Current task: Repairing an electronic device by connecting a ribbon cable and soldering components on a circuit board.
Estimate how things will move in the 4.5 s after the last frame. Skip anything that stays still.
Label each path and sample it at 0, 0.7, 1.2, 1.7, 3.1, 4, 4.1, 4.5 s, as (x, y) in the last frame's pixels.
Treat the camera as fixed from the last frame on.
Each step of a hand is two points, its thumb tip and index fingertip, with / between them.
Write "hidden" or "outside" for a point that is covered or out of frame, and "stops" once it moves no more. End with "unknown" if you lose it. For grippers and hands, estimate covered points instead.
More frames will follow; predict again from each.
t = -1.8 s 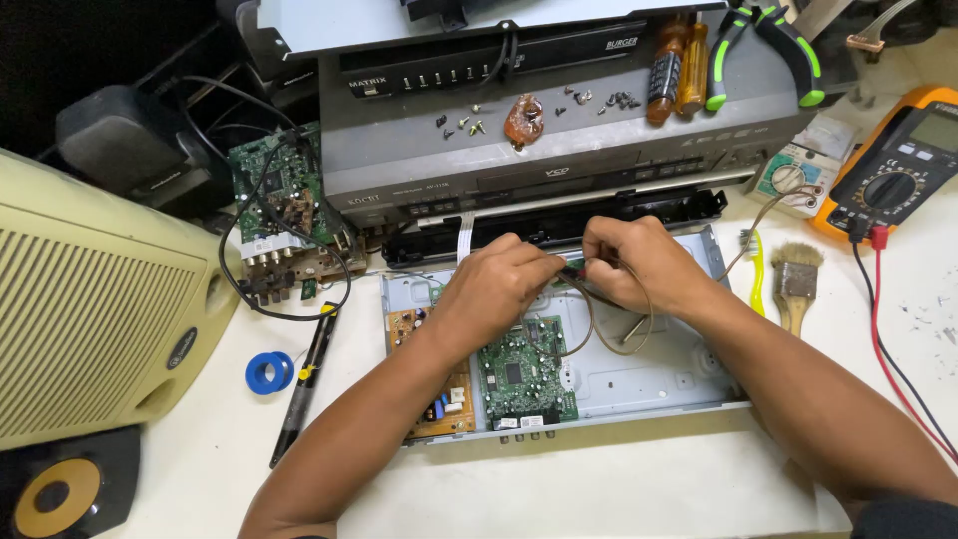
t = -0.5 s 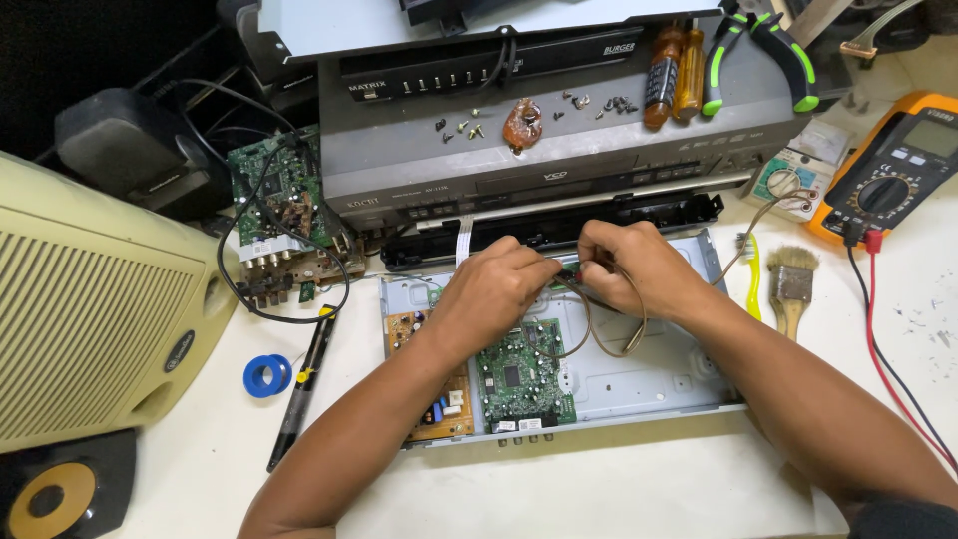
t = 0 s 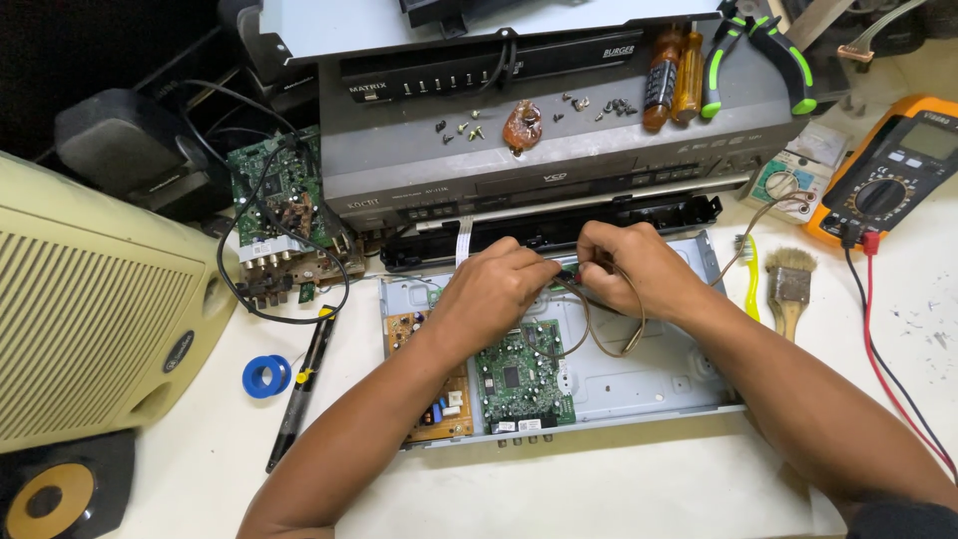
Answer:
red test probe: (579, 274) (578, 274) hidden hidden (580, 256) stops
black test probe: (566, 279) (563, 275) (564, 268) (561, 255) (553, 258) (547, 244) stops
left hand: (550, 280)/(555, 277) (551, 278)/(555, 276) (545, 277)/(551, 271) (543, 265)/(556, 250) (524, 275)/(537, 281) (532, 275)/(535, 266) (532, 276)/(536, 266) (531, 288)/(535, 270)

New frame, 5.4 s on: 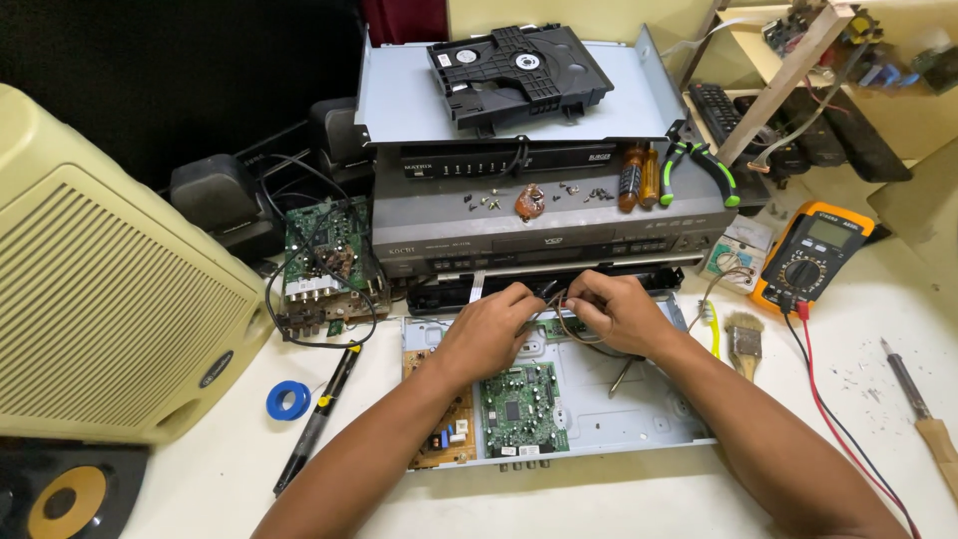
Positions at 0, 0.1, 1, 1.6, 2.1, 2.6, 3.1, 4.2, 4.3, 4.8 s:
long green circuit board with white ribbon cable: (551, 323) (550, 324) (557, 298) (558, 277) (558, 271) (558, 266) (572, 280) (586, 263) (586, 261) (598, 272)
red test probe: (567, 302) (567, 303) (577, 272) (591, 249) (629, 229) (604, 240) (590, 259) (645, 233) (646, 231) (654, 231)
black test probe: (546, 290) (546, 291) (543, 271) (531, 250) (535, 252) (530, 247) (554, 265) (507, 251) stops
left hand: (528, 332)/(537, 313) (527, 328)/(538, 313) (522, 307)/(545, 290) (516, 294)/(538, 267) (520, 292)/(541, 262) (520, 292)/(539, 252) (538, 305)/(561, 277) (518, 289)/(526, 267) (514, 289)/(524, 261) (531, 323)/(527, 269)
right hand: (573, 300)/(570, 300) (571, 302)/(568, 301) (590, 274)/(578, 268) (611, 260)/(585, 260) (614, 267)/(622, 236) (598, 268)/(599, 249) (587, 277)/(587, 272) (669, 241)/(659, 241) (672, 240)/(663, 240) (683, 236)/(670, 235)

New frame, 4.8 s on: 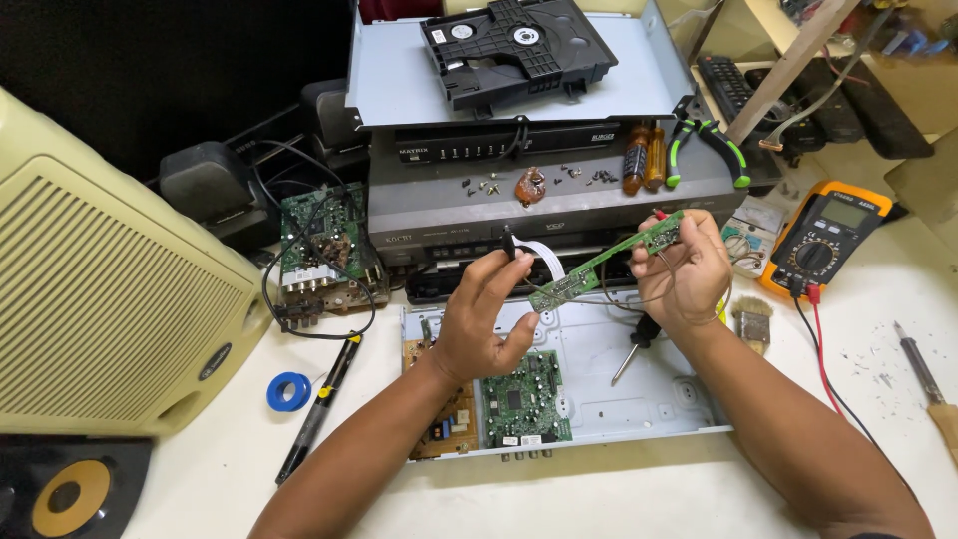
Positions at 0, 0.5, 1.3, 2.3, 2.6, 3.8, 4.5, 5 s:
long green circuit board with white ribbon cable: (602, 259) (594, 247) (595, 252) (578, 226) (571, 224) (572, 231) (572, 229) (580, 235)
red test probe: (660, 216) (659, 216) (645, 222) (616, 308) (601, 360) hidden hidden hidden
black test probe: (507, 241) (507, 240) (535, 241) (523, 236) (513, 231) hidden hidden hidden
left hand: (532, 313)/(528, 258) (527, 286)/(526, 253) (546, 292)/(544, 254) (529, 286)/(533, 243) (529, 285)/(528, 241) (526, 289)/(525, 243) stops
right hand: (691, 220)/(677, 220) (694, 223)/(682, 223) (678, 226)/(663, 226) (570, 345)/(579, 266) (573, 402)/(565, 352) unknown

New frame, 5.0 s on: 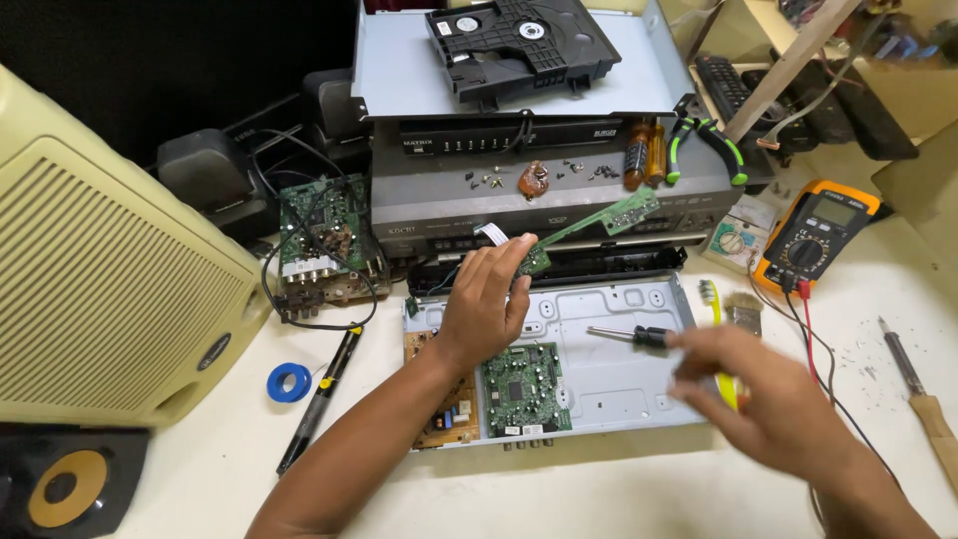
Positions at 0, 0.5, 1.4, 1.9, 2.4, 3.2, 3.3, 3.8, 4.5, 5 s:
long green circuit board with white ribbon cable: (584, 225) (584, 257) (572, 245) (567, 245) (565, 249) (559, 250) (559, 250) (563, 258) stops
left hand: (525, 278)/(529, 240) (530, 274)/(543, 247) (523, 265)/(512, 223) (516, 257)/(516, 225) (516, 260)/(512, 226) (506, 261)/(505, 231) (507, 261)/(504, 229) (506, 265)/(510, 237) (504, 265)/(509, 254) (507, 265)/(503, 245)
right hand: (679, 399)/(675, 351) (598, 261)/(603, 234) (606, 254)/(610, 226) (597, 259)/(600, 229) (594, 269)/(601, 231) (595, 276)/(600, 235) (595, 275)/(598, 234) (593, 267)/(600, 245) (602, 255)/(604, 245) (593, 267)/(599, 239)

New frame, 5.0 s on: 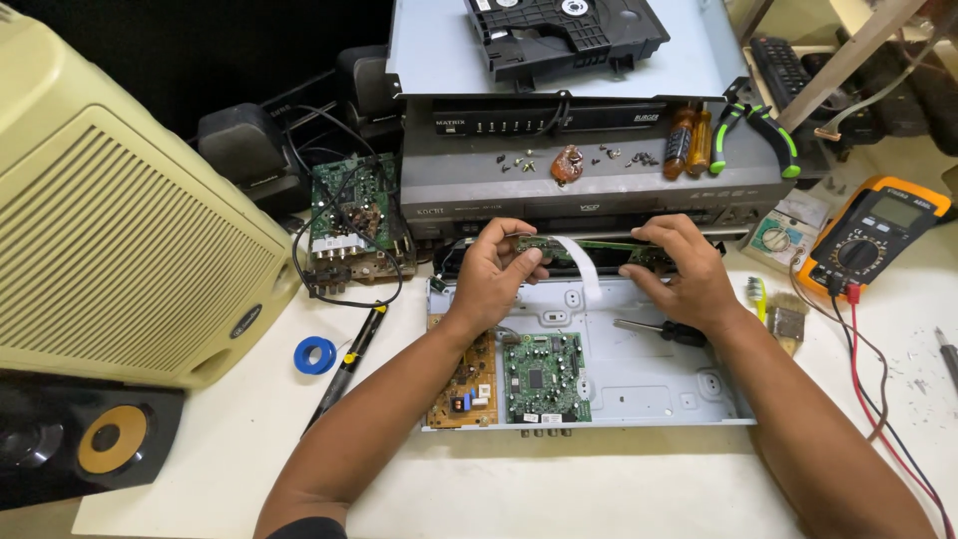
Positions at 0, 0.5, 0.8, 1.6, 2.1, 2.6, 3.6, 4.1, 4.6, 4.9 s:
long green circuit board with white ribbon cable: (590, 247) (592, 243) (592, 245) (599, 242) (612, 225) (612, 227) (593, 248) stops
left hand: (536, 251)/(534, 231) (539, 253)/(532, 225) (543, 255)/(538, 223) (508, 244)/(491, 206) (537, 264)/(527, 240) (573, 323)/(577, 319) (533, 252)/(531, 212) (530, 249)/(533, 219) stops

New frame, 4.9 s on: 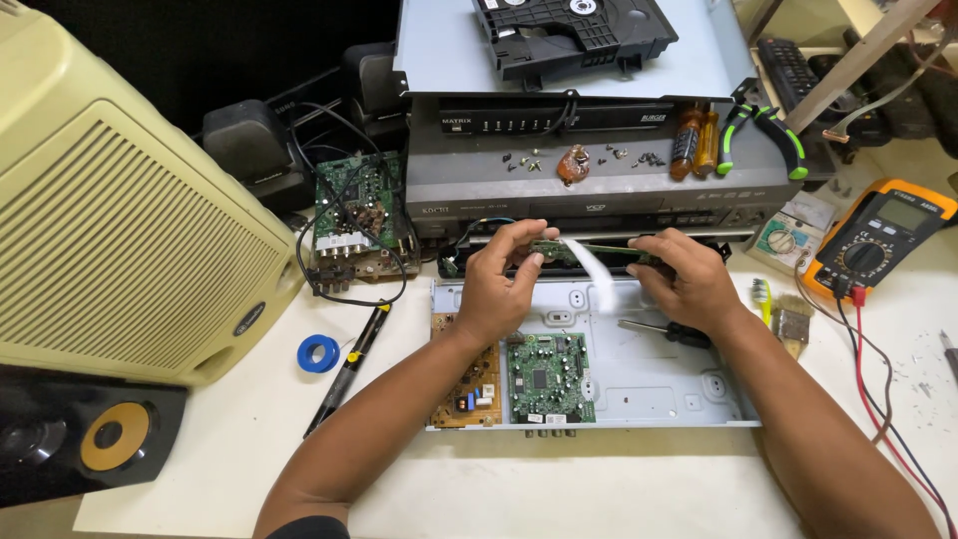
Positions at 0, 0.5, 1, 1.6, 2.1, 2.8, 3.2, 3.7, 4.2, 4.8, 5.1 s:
long green circuit board with white ribbon cable: (596, 249) (613, 238) (614, 243) (607, 246) (605, 258) (600, 263) (597, 255) (604, 254) (600, 272) (587, 290) (590, 287)
small square green circuit board on a wire: (464, 239) (464, 239) (464, 239) (464, 239) (464, 239) (464, 239) (464, 239) (415, 189) (488, 197) (470, 194) (468, 194)
left hand: (537, 252)/(544, 222) (527, 250)/(491, 190) (531, 254)/(502, 192) (560, 268)/(536, 264) (556, 262)/(543, 242) (539, 249)/(541, 229) (544, 247)/(553, 232) (480, 198)/(492, 194) (499, 205)/(504, 210) (485, 200)/(498, 197) (487, 204)/(502, 198)
right hand: (633, 264)/(633, 243) (644, 254)/(655, 238) (649, 259)/(657, 242) (646, 250)/(650, 245) (659, 240)/(657, 238) (635, 265)/(645, 244) (629, 269)/(628, 245) (638, 257)/(629, 247) (636, 264)/(634, 250) (620, 285)/(621, 276) (620, 294)/(617, 286)

